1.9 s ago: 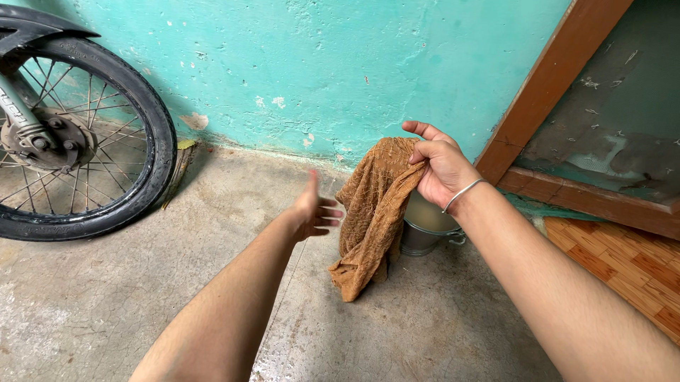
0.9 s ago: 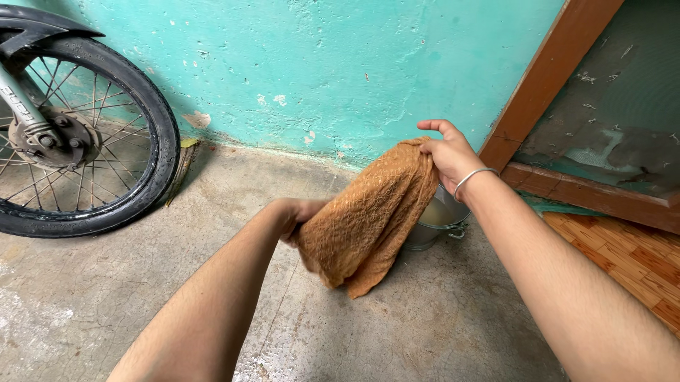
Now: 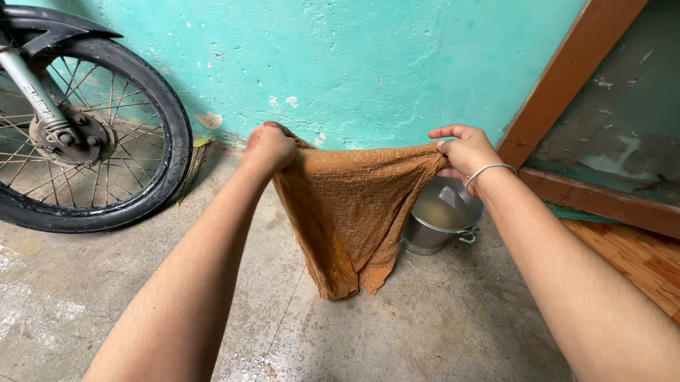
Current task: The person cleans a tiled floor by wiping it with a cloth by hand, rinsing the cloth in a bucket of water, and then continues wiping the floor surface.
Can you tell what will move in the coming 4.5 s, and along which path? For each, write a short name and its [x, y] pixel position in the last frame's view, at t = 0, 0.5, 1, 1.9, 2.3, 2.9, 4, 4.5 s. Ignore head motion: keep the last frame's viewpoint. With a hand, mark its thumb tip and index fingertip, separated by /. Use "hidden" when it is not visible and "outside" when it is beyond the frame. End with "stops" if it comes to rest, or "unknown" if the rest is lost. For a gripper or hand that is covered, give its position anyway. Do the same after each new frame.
orange-brown cleaning cloth: [353, 208] [339, 185] [324, 178] [335, 237] [338, 276] [339, 288] [347, 252] [436, 161]
left hand: [288, 141]/[291, 139] [296, 109]/[269, 110] [268, 137]/[262, 131] [271, 147]/[265, 150] [288, 293]/[282, 294] [299, 282]/[289, 269] [345, 226]/[337, 214] [459, 71]/[444, 88]
right hand: [439, 145]/[429, 137] [425, 115]/[410, 114] [401, 140]/[388, 120] [395, 162]/[390, 155] [391, 274]/[385, 278] [376, 297]/[399, 296] [383, 244]/[390, 226] [470, 96]/[458, 104]

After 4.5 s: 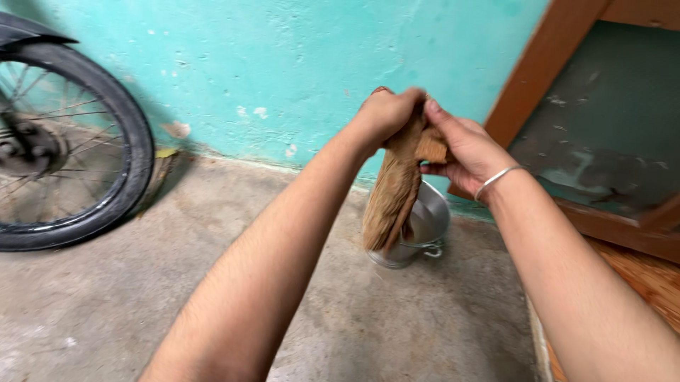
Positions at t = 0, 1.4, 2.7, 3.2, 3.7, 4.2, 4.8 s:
orange-brown cleaning cloth: [397, 180] [403, 220] [391, 274] [385, 275] [382, 285] [375, 279] [393, 275]
left hand: [416, 92]/[404, 107] [400, 241]/[391, 246] [370, 281]/[365, 267] [363, 289]/[360, 276] [365, 280]/[373, 256] [359, 291]/[368, 275] [389, 286]/[385, 245]
right hand: [426, 117]/[417, 124] [402, 250]/[396, 246] [419, 274]/[397, 265] [408, 278]/[395, 255] [399, 282]/[380, 276] [389, 285]/[384, 280] [382, 252]/[386, 249]

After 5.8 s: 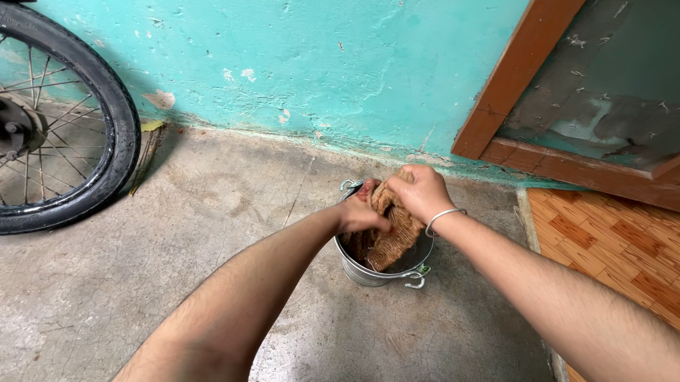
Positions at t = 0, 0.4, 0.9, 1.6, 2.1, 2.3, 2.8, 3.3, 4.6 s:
orange-brown cleaning cloth: [393, 223] [392, 206] [388, 206] [390, 217] [386, 245] [383, 247] [377, 235] [391, 239] [399, 189]
left hand: [392, 233]/[389, 199] [402, 215]/[397, 200] [396, 208]/[390, 201] [401, 232]/[394, 207] [363, 258]/[352, 242] [362, 251]/[357, 244] [365, 256]/[358, 243] [366, 257]/[359, 239] [383, 188]/[376, 166]
right hand: [391, 182]/[400, 193] [402, 163]/[404, 170] [399, 163]/[402, 169] [390, 180]/[392, 192] [383, 236]/[389, 219] [393, 249]/[392, 228] [405, 253]/[389, 224] [383, 222]/[395, 222] [421, 201]/[406, 208]

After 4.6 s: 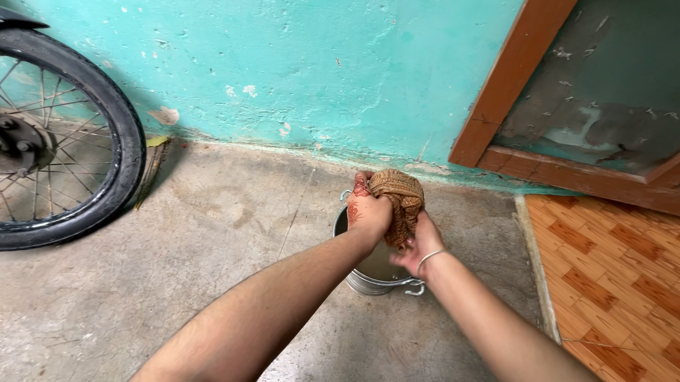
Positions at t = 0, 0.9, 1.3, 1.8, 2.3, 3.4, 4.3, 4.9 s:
orange-brown cleaning cloth: [398, 199] [399, 218] [392, 219] [395, 214] [402, 207] [391, 218] [391, 226] [423, 176]
left hand: [382, 199]/[376, 178] [380, 194]/[368, 214] [382, 201]/[374, 193] [381, 187]/[353, 186] [409, 190]/[395, 182] [421, 266]/[428, 259] [400, 267]/[404, 263] [398, 160]/[378, 173]
right hand: [421, 210]/[406, 218] [418, 203]/[405, 200] [410, 188]/[379, 200] [416, 193]/[401, 194] [417, 188]/[388, 185] [370, 219]/[355, 209] [369, 200]/[373, 196] [468, 161]/[460, 160]

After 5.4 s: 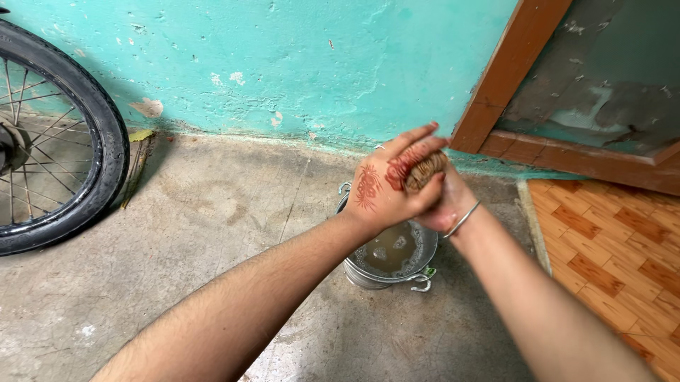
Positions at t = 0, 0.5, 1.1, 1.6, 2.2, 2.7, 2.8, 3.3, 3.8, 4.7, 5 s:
orange-brown cleaning cloth: [424, 172] [396, 197] [390, 221] [400, 226] [486, 226] [467, 215] [473, 218] [508, 221] [481, 232] [500, 216] [494, 221]
left hand: [443, 176]/[443, 136] [447, 242]/[457, 232] [429, 265]/[431, 260] [427, 276]/[426, 270] [463, 253]/[475, 204] [452, 207]/[433, 189] [450, 213]/[429, 195] [507, 242]/[494, 187] [488, 211]/[480, 195] [487, 237]/[459, 234] [481, 204]/[470, 171]
right hand: [414, 137]/[394, 155] [378, 191]/[388, 188] [373, 212]/[375, 208] [383, 213]/[386, 210] [505, 199]/[500, 200] [510, 209]/[502, 206] [521, 206]/[511, 202] [536, 176]/[533, 172] [501, 217]/[508, 189] [555, 193]/[542, 194] [557, 189]/[540, 187]

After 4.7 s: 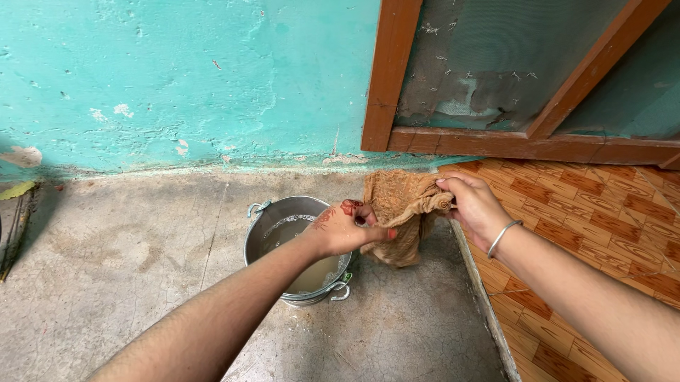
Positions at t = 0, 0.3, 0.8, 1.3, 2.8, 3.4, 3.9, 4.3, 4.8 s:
orange-brown cleaning cloth: [399, 212] [395, 218] [413, 228] [438, 240] outside outside outside outside outside
left hand: [389, 235]/[366, 237] [380, 204]/[367, 174] [381, 182]/[381, 176] [410, 184]/[405, 185] outside outside [656, 282]/[668, 265] outside outside
right hand: [442, 182]/[432, 184] [440, 179]/[427, 179] [471, 196]/[462, 190] [504, 197]/[491, 201] outside outside outside outside outside

